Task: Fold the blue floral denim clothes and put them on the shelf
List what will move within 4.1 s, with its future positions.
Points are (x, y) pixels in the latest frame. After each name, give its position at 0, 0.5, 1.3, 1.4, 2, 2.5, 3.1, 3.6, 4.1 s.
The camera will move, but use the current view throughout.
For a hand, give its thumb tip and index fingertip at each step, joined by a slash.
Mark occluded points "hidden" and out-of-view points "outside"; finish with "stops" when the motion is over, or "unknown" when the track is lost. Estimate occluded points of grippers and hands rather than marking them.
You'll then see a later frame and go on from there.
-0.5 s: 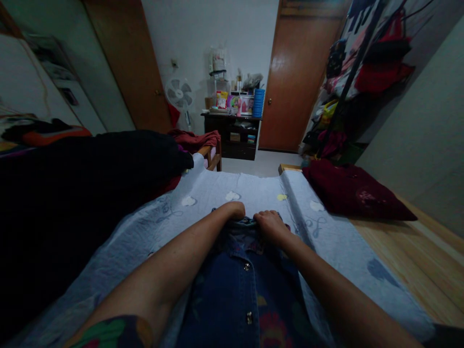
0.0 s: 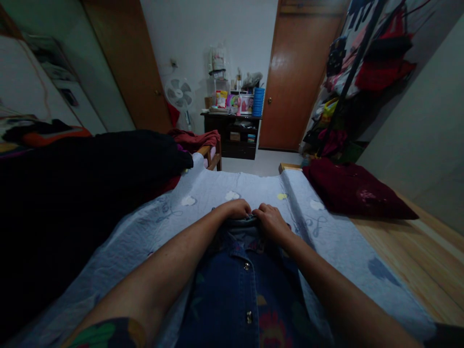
left hand: (247, 220)/(249, 222) (254, 218)/(249, 221) (241, 200)/(247, 200) (241, 216)/(248, 215) (233, 219)/(237, 212) (227, 212)/(226, 217) (222, 224)/(223, 221) (221, 244)/(235, 227) (223, 245)/(236, 232)
right hand: (258, 218)/(253, 217) (261, 225)/(257, 224) (260, 230)/(255, 224) (258, 233)/(254, 225) (266, 222)/(261, 213) (271, 222)/(267, 219) (262, 234)/(264, 223) (252, 248)/(257, 231) (249, 274)/(254, 250)

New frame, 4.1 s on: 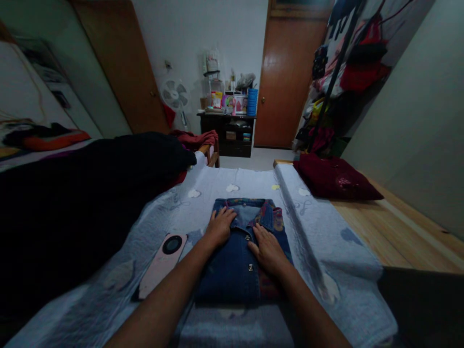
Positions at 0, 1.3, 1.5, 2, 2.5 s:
right hand: (250, 243)/(253, 228) (271, 211)/(270, 212) (270, 204)/(269, 210) (278, 209)/(280, 209) (276, 209)/(274, 211)

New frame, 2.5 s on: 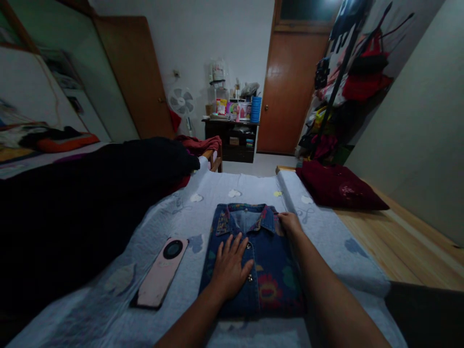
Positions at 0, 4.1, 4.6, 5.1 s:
blue floral denim shirt: (252, 258) (345, 180) (356, 167) (346, 182)
left hand: (248, 261)/(248, 239) (327, 164)/(331, 159) (340, 158)/(341, 155) (333, 180)/(330, 178)
right hand: (277, 216)/(275, 218) (368, 178)/(361, 161) (376, 168)/(374, 154) (367, 183)/(364, 182)

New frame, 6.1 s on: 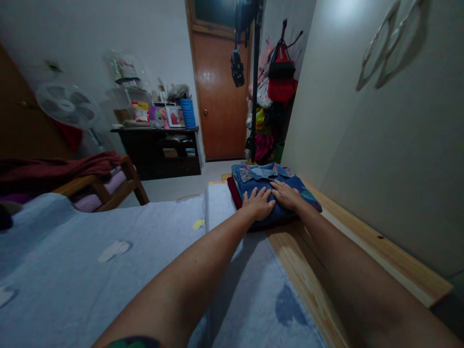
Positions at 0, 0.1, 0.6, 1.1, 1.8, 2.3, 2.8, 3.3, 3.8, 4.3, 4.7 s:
left hand: (276, 201)/(273, 192) (275, 202)/(272, 192) (256, 247)/(249, 220) outside/(122, 323) outside outside outside unknown
right hand: (272, 190)/(269, 183) (272, 191)/(269, 184) (272, 191)/(270, 185) (240, 221)/(243, 209) outside/(150, 318) outside/(149, 319) outside/(151, 318) outside/(150, 321) outside/(152, 318) outside/(150, 321) outside/(153, 318)

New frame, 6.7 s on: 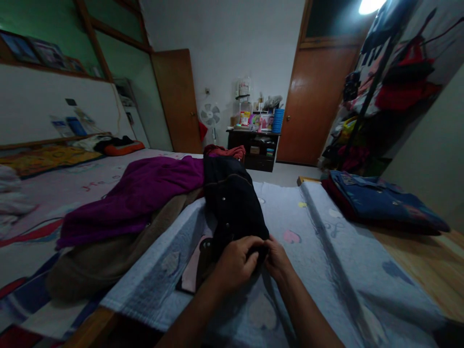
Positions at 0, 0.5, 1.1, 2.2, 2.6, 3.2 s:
black trousers with brown lining: (233, 211) (247, 222) (260, 232) (256, 231) (257, 233) (264, 230)
left hand: (254, 252)/(263, 242) (242, 254)/(237, 229) (246, 244)/(246, 237) (254, 249)/(246, 234) (252, 246)/(243, 228) (252, 248)/(269, 236)
right hand: (260, 243)/(260, 233) (277, 238)/(272, 232) (305, 247)/(306, 237) (291, 259)/(289, 252) unknown

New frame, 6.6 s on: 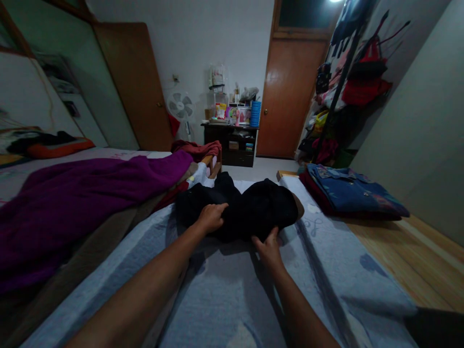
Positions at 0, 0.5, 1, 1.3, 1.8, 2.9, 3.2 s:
black trousers with brown lining: (241, 211) (261, 220) (245, 223) (242, 226) (248, 223) (254, 223) (254, 222)
left hand: (220, 218)/(229, 207) (263, 215)/(263, 211) (239, 211)/(239, 207) (229, 208)/(226, 207) (243, 245)/(230, 211) (242, 227)/(234, 211) (244, 224)/(236, 211)
right hand: (254, 235)/(272, 220) (294, 216)/(299, 206) (283, 241)/(291, 231) (264, 236)/(270, 224) (258, 224)/(263, 213) (272, 230)/(269, 221) (268, 230)/(270, 220)

